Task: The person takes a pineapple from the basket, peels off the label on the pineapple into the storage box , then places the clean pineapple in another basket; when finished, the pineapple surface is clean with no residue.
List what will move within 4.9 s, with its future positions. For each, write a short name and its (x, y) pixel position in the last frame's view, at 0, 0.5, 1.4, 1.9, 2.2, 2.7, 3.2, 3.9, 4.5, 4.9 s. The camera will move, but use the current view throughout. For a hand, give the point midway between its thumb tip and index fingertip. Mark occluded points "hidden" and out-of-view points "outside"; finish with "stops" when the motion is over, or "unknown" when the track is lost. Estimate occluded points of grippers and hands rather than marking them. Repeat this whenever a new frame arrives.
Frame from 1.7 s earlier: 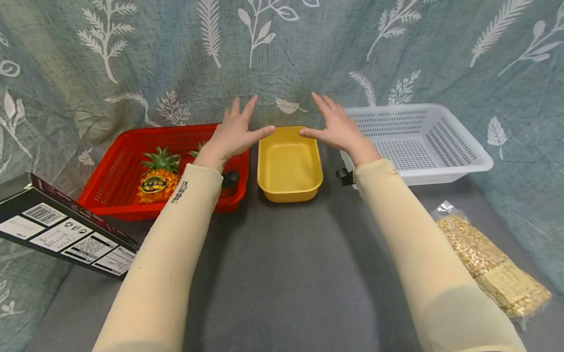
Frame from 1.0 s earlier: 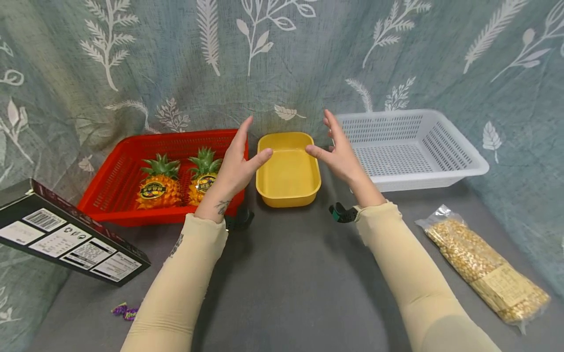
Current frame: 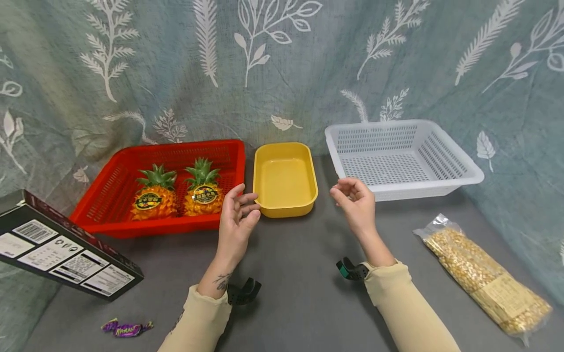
small pineapple: (204, 194) (204, 194) (204, 194) (204, 194) (204, 194) (204, 194) (204, 194) (197, 190) (197, 188) (195, 184)
round black and gold label sticker: (204, 196) (204, 196) (204, 196) (204, 196) (204, 196) (204, 196) (204, 196) (201, 189) (200, 187) (196, 181)
left hand: (242, 197) (235, 198) (206, 184) (178, 169) (182, 158) (190, 158) (199, 179) (199, 191) (197, 192) (194, 187)
right hand: (322, 186) (343, 187) (348, 191) stops

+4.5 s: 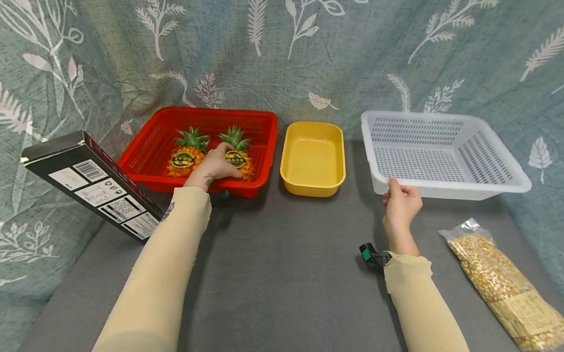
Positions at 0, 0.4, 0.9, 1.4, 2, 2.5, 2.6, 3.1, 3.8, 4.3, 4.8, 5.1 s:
small pineapple: (236, 158) (236, 155) (255, 137) (313, 165) (322, 240) (318, 243) (318, 244) (318, 243) (315, 243) (316, 243) (319, 218) (323, 214)
round black and gold label sticker: (234, 158) (231, 152) (241, 135) (283, 165) (300, 240) (298, 241) (298, 240) (298, 238) (297, 240) (298, 241) (301, 210) (306, 203)
left hand: (229, 162) (227, 157) (239, 139) (277, 170) (292, 241) (290, 242) (290, 242) (290, 241) (280, 226) (283, 241) (282, 212) (286, 206)
right hand: (378, 183) (379, 183) (379, 182) (380, 182) (381, 180) (376, 179) (371, 179) (332, 199) (328, 227) (333, 231) (336, 213) (338, 209)

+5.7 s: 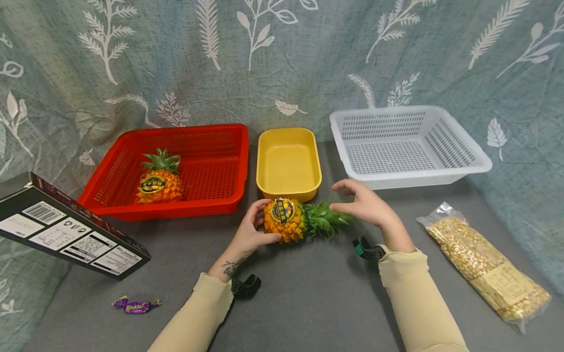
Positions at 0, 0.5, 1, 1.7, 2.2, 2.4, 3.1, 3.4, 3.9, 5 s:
round black and gold label sticker: (282, 209) (283, 209) (282, 210) (281, 212) (284, 194) (286, 166) (295, 180) (300, 188) stops
right hand: (318, 198) (279, 193) (267, 202) (272, 202) (283, 195) (283, 169) (288, 159) (291, 169) (274, 179) (268, 222)

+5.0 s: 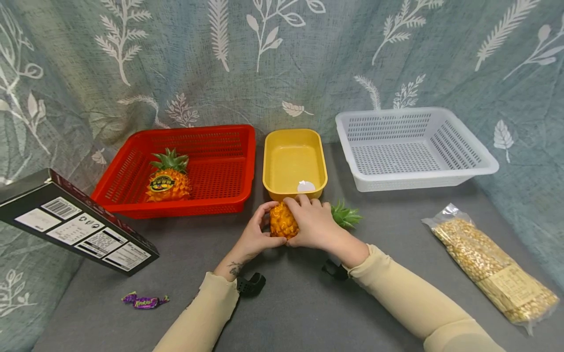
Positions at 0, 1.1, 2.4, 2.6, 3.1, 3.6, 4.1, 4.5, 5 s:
small pineapple: (293, 220) (295, 223) (327, 243) (333, 239) (337, 240) (343, 237) stops
left hand: (271, 219) (205, 206) (200, 203) stops
right hand: (274, 221) (274, 222) (316, 254) (324, 250) (329, 255) (332, 238) (328, 233) (324, 237) (326, 240)

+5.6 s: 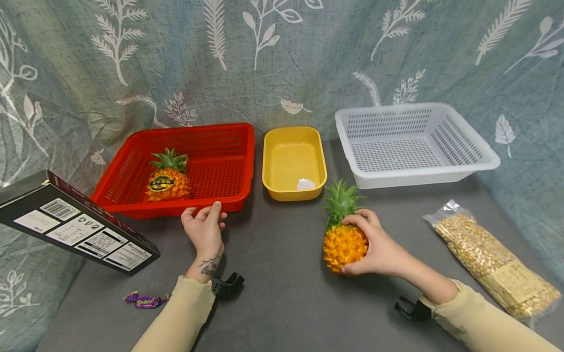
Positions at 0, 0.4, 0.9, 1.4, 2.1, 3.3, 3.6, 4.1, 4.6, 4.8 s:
small pineapple: (345, 240) (343, 216) (378, 127) (383, 139) (374, 154) stops
left hand: (199, 203) (199, 202) (199, 203) (199, 202) (199, 202) (199, 202) (199, 202) (199, 203) (207, 204) (234, 208)
right hand: (329, 243) (331, 224) (362, 138) (367, 140) (358, 149) (373, 168) (372, 176) stops

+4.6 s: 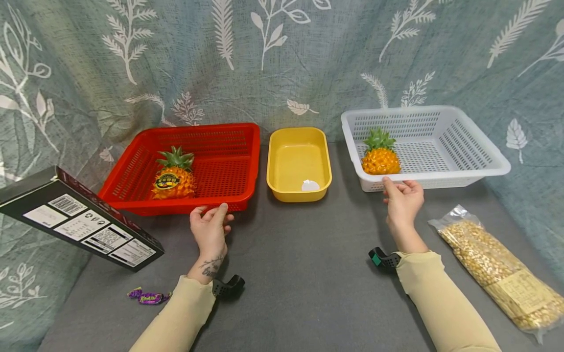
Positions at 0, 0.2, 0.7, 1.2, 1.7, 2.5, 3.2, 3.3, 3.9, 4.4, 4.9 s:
small pineapple: (174, 178) (174, 178) (174, 178) (174, 178) (174, 178) (182, 175) (183, 174) (184, 174) (190, 166) (225, 161) (279, 184)
left hand: (211, 203) (238, 208) (213, 147) (161, 136) (167, 155) (170, 176) (170, 176) (172, 174) (176, 160) (208, 155) (254, 183)

